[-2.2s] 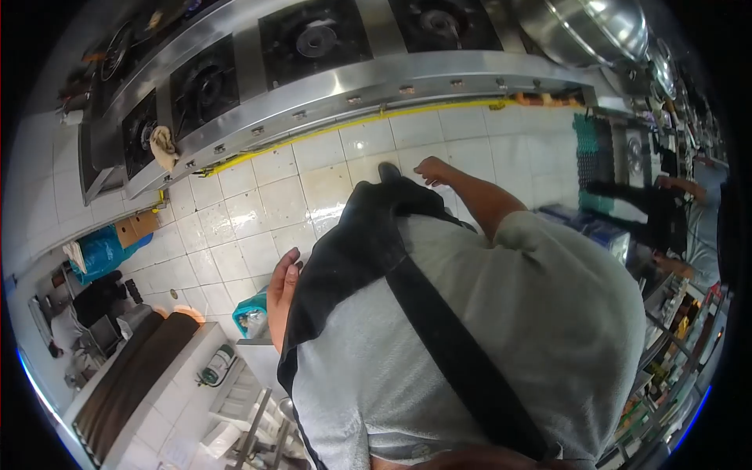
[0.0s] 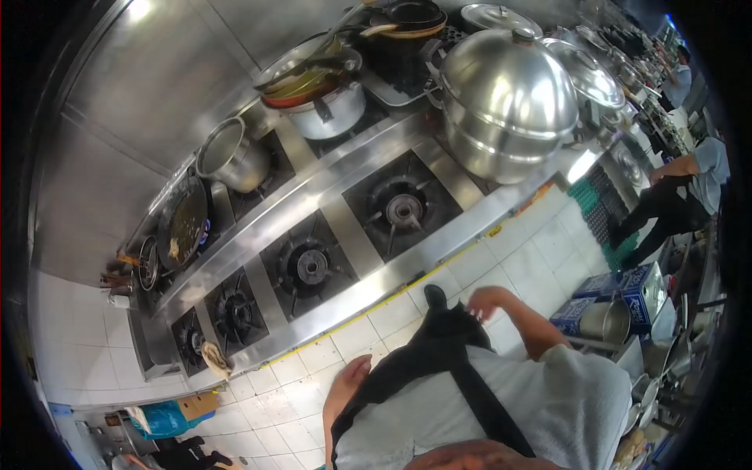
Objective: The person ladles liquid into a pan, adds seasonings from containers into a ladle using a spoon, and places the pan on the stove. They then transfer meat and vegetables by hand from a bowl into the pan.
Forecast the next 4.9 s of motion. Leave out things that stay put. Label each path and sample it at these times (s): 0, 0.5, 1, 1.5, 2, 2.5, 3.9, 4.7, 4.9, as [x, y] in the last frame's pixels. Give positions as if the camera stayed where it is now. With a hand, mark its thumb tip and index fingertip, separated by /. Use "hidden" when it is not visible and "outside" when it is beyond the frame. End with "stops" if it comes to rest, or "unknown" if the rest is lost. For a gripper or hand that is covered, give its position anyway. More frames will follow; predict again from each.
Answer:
silver wok pan with black handle: [300, 61] [300, 61] [300, 61] [283, 62] [247, 103] [270, 315] [246, 398] [247, 215] [245, 209]
long steel ladle with wooden handle: [324, 43] [324, 43] [324, 43] [323, 41] [338, 58] [305, 263] [248, 138] [247, 138] [245, 130]
left hand: [368, 365]/[370, 360] [351, 207]/[359, 203] [308, 50]/[332, 55] [323, 60]/[320, 64] [277, 176]/[280, 170] [338, 410]/[334, 410] [306, 435]/[307, 435] [270, 277]/[268, 278] [264, 272]/[264, 273]
right hand: [472, 320]/[467, 317] [417, 6]/[409, 11] outside/[350, 4] [329, 13]/[320, 16] [399, 84]/[369, 50] [384, 347]/[345, 329] [240, 197]/[244, 191] [215, 140]/[217, 144] [209, 134]/[216, 147]

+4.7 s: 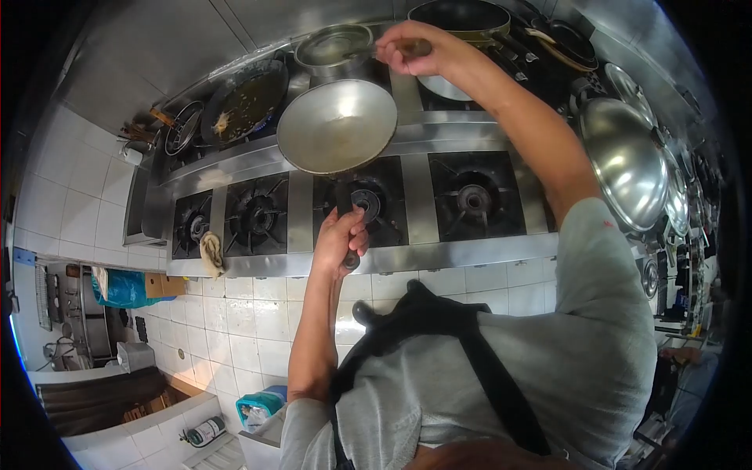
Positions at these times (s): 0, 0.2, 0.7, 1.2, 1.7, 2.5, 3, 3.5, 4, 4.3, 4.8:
silver wok pan with black handle: [337, 127] [336, 121] [339, 113] [342, 107] [339, 125] [340, 106] stops
long steel ladle with wooden handle: [369, 52] [366, 44] [372, 37] [399, 52] [426, 118] [389, 55] [366, 55] [369, 41] [399, 77] [416, 113] [378, 59]
left hand: [360, 210]/[356, 211] [357, 202]/[355, 203] [358, 187]/[356, 190] [356, 182]/[354, 184] [354, 181]/[346, 194] [351, 184]/[349, 182] stops
right hand: [382, 36]/[377, 42] [376, 26]/[368, 43] [384, 16]/[375, 39] [436, 41]/[414, 61] [465, 129]/[461, 139] [425, 96]/[416, 66] [375, 49]/[381, 55] [389, 19]/[385, 31] [449, 79]/[429, 92] [462, 147]/[460, 146] [414, 99]/[404, 71]

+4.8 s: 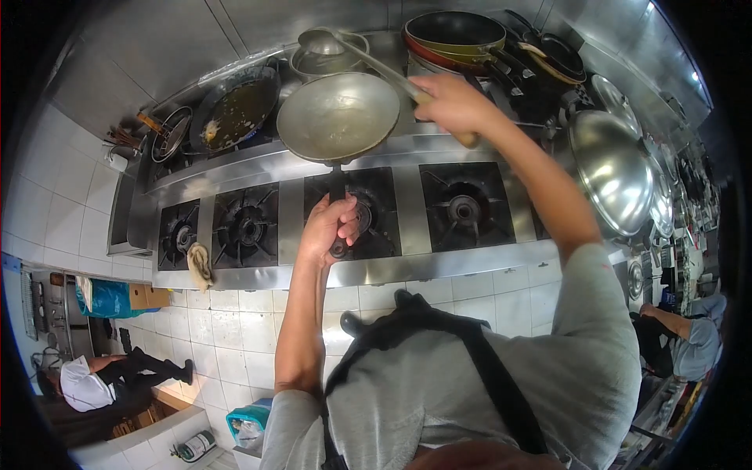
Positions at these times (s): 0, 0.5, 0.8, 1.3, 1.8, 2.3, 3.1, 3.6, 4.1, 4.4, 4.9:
silver wok pan with black handle: [338, 119] [337, 119] [337, 121] [335, 128] [334, 201] [339, 221] [332, 219] [332, 219] [332, 219] [332, 219] hidden
long steel ladle with wooden handle: [383, 70] [361, 64] [364, 58] [390, 86] [412, 213] [400, 234] [376, 246] [411, 222] [263, 346] [347, 395] [420, 435]
left hand: [352, 197]/[351, 195] [352, 199]/[350, 197] [352, 199]/[349, 198] [350, 209]/[347, 213] [352, 279]/[349, 277] [354, 298]/[349, 297] [319, 294]/[328, 291] [313, 306]/[324, 306] [360, 415]/[362, 408] [472, 431]/[471, 423] [591, 451]/[584, 449]
right hand: [421, 113]/[409, 84] [375, 53]/[384, 53] [381, 41]/[378, 52] [446, 82]/[416, 99] [456, 218]/[439, 224] [442, 270]/[429, 253] [426, 290]/[429, 277] [448, 272]/[467, 271] [332, 341]/[331, 336] [359, 380]/[367, 377] [416, 423]/[420, 416]

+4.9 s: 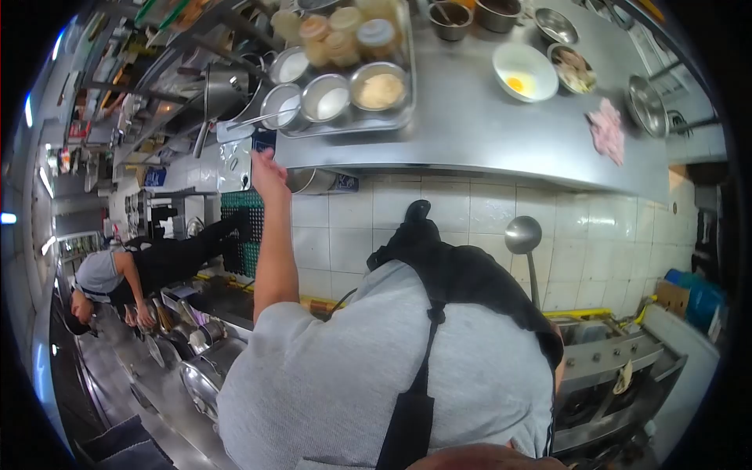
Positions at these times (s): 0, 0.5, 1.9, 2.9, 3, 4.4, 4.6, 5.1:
long steel ladle with wooden handle: [532, 277] [502, 223] [392, 190] [324, 166] [321, 167] [353, 171] [343, 167] [421, 184]
long thin metal spoon: [261, 117] [260, 115] [251, 120] [206, 115] [216, 116] [229, 108] [240, 100] [292, 101]
left hand: [255, 152]/[271, 155] [232, 119]/[242, 117] [233, 123]/[238, 118] [189, 122]/[194, 116] [197, 121]/[201, 116] [197, 122]/[205, 119] [217, 107]/[221, 100] [271, 98]/[277, 95]
right hand: [537, 319]/[529, 317] [521, 266]/[518, 266] [395, 326]/[414, 284] [349, 250]/[352, 228] [347, 252]/[348, 230] [372, 270]/[378, 242] [366, 257]/[368, 234] [427, 299]/[434, 262]

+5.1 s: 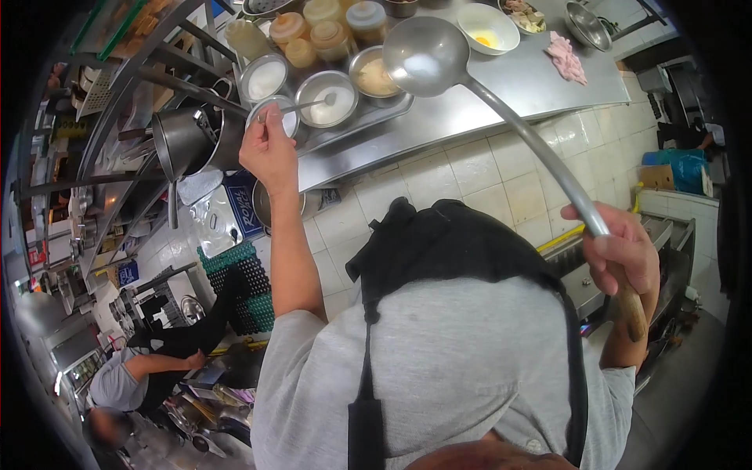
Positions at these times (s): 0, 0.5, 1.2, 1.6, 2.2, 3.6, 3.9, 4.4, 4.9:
long steel ladle with wooden handle: [538, 146] [531, 150] [565, 155] [575, 171] [572, 171] [535, 166] [538, 167] [535, 169] [534, 173]
long thin metal spoon: [298, 107] [291, 111] [347, 72] [359, 71] [345, 72] [323, 66] [327, 66] [326, 72] [325, 76]
left hand: [275, 109]/[278, 105] [255, 121]/[261, 119] [332, 69]/[330, 65] [343, 65]/[344, 62] [324, 63]/[325, 66] [275, 65]/[280, 64] [278, 66]/[285, 65] [279, 73]/[284, 70] [276, 74]/[283, 72]
right hand: [600, 238]/[570, 212] [591, 235]/[562, 210] [605, 236]/[579, 209] [608, 249]/[584, 221] [606, 250]/[583, 223] [583, 235]/[555, 216] [584, 236]/[556, 217] [583, 239]/[554, 220] [582, 244]/[553, 223]

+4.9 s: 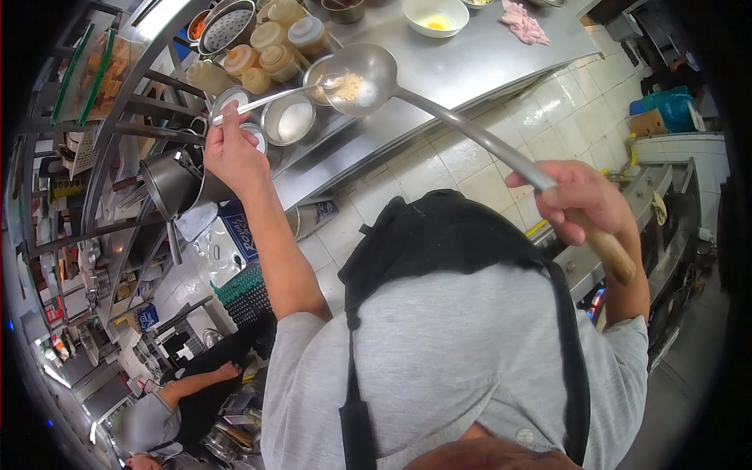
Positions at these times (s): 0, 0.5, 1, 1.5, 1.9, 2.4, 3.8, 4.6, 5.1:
long steel ladle with wooden handle: [482, 137] [501, 136] [516, 118] [487, 116] [483, 115] [556, 126] [609, 329] [596, 323] [609, 312]
long thin metal spoon: [274, 98] [263, 87] [239, 113] [263, 128] [228, 144] [235, 174] hidden hidden hidden
left hand: [228, 108]/[235, 104] [211, 107]/[219, 102] [213, 121]/[216, 117] [238, 133]/[241, 131] [207, 157]/[210, 152] [224, 194]/[234, 195] [518, 195]/[513, 186] [552, 141]/[542, 143] [497, 36]/[496, 40]
right hand: [551, 198]/[517, 184] [567, 200]/[533, 184] [581, 192]/[549, 174] [565, 187]/[529, 169] [561, 188]/[527, 170] [597, 200]/[570, 179] [609, 329]/[608, 326] [594, 326]/[592, 318] [613, 320]/[608, 311]

